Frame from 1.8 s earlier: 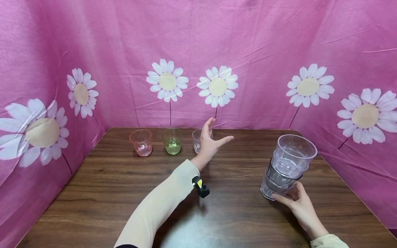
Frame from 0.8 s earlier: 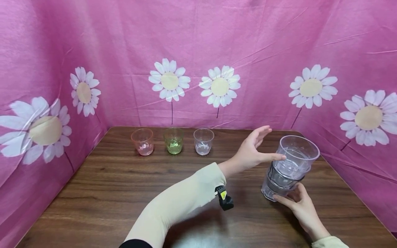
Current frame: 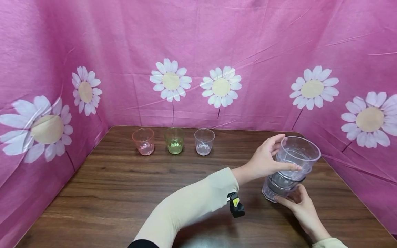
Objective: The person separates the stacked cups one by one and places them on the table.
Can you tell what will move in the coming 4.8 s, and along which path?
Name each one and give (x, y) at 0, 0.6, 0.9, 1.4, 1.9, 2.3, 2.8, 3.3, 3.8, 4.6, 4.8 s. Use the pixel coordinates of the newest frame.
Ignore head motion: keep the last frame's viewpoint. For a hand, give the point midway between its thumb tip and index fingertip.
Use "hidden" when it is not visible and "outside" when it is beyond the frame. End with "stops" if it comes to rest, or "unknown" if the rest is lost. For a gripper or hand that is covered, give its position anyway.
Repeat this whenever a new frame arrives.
clear plastic cup: (297, 157) (297, 157) (297, 156) (297, 148) (281, 134) (257, 130) (243, 138) (239, 144) (235, 146) stops
left hand: (298, 152) (300, 153) (301, 153) (298, 143) (280, 129) (258, 126) (245, 134) (243, 142) (239, 145) (239, 145) (239, 141)

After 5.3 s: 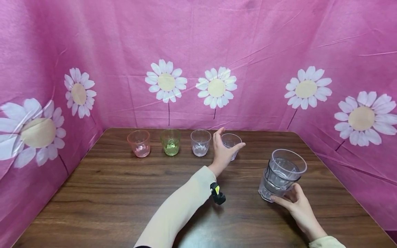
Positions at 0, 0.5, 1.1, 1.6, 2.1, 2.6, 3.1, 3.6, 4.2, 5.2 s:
clear plastic cup: (286, 168) (286, 168) (286, 168) (286, 168) (286, 168) (286, 167) (285, 165) (285, 166) (287, 167) (289, 154)
left hand: (239, 136) (254, 138) (281, 155) (286, 164) (286, 170) (287, 170) (286, 168) (286, 169) (289, 168) (290, 154)

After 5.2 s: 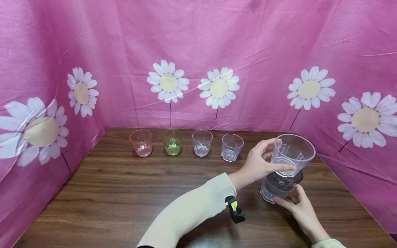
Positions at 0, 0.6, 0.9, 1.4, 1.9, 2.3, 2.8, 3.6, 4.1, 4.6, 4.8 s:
clear plastic cup: (292, 155) (266, 148) (251, 148) (230, 156) (208, 161) (192, 160) (170, 162) (136, 164) (126, 166) stops
left hand: (292, 155) (266, 148) (251, 148) (230, 156) (208, 161) (192, 161) (169, 164) (134, 167) (124, 169) (122, 169) (120, 168)

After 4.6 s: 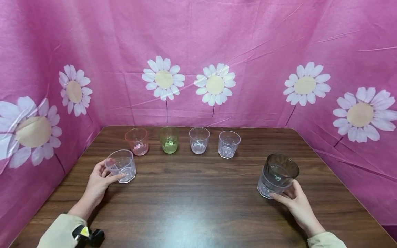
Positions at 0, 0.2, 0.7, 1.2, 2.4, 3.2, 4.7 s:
left hand: (119, 169) (116, 168) (113, 154) (137, 142) (227, 150) (275, 163) (287, 168)

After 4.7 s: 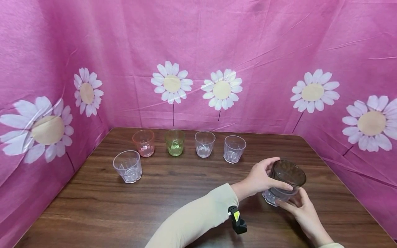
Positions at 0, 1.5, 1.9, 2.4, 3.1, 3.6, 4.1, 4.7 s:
dark gray plastic cup: (287, 177) (255, 162) (237, 166) (214, 169) (189, 169) (176, 167) (173, 167) (172, 168)
clear plastic cup: (276, 195) (280, 188) stops
left hand: (293, 174) (258, 157) (239, 162) (216, 164) (190, 165) (176, 163) (173, 164) (172, 164)

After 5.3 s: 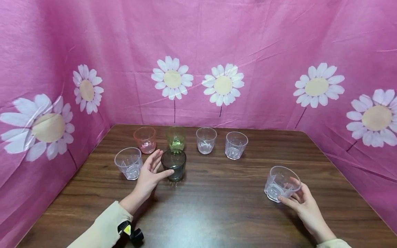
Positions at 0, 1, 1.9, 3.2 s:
clear plastic cup: (282, 184) (271, 169) (227, 163) (207, 166)
left hand: (168, 162) (136, 155) (111, 163) (109, 171)
right hand: (291, 190) (279, 174) (236, 166) (215, 169)

